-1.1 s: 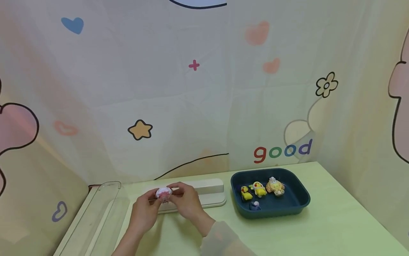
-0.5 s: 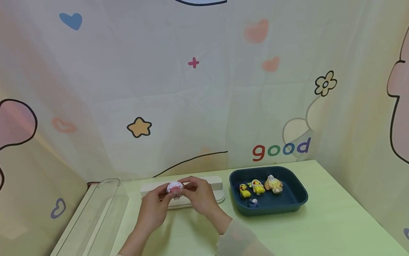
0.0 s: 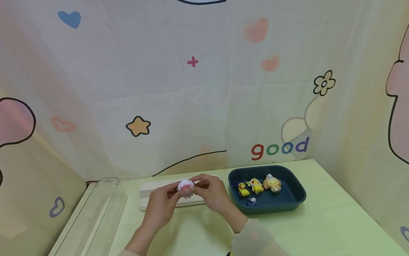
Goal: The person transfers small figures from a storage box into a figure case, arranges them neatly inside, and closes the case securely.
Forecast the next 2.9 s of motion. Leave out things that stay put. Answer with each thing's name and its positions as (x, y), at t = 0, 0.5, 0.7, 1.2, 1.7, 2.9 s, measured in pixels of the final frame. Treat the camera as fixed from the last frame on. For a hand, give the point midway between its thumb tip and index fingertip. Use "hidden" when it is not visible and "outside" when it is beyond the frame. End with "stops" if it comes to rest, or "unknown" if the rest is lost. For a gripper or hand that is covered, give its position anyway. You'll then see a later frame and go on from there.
small pink and white figure: (186, 188) (199, 188) (206, 187) (221, 187) (239, 184) hidden
left hand: (188, 183) (200, 182) (206, 182) (220, 182) (236, 178) unknown
right hand: (193, 181) (205, 180) (212, 180) (226, 180) (242, 177) unknown

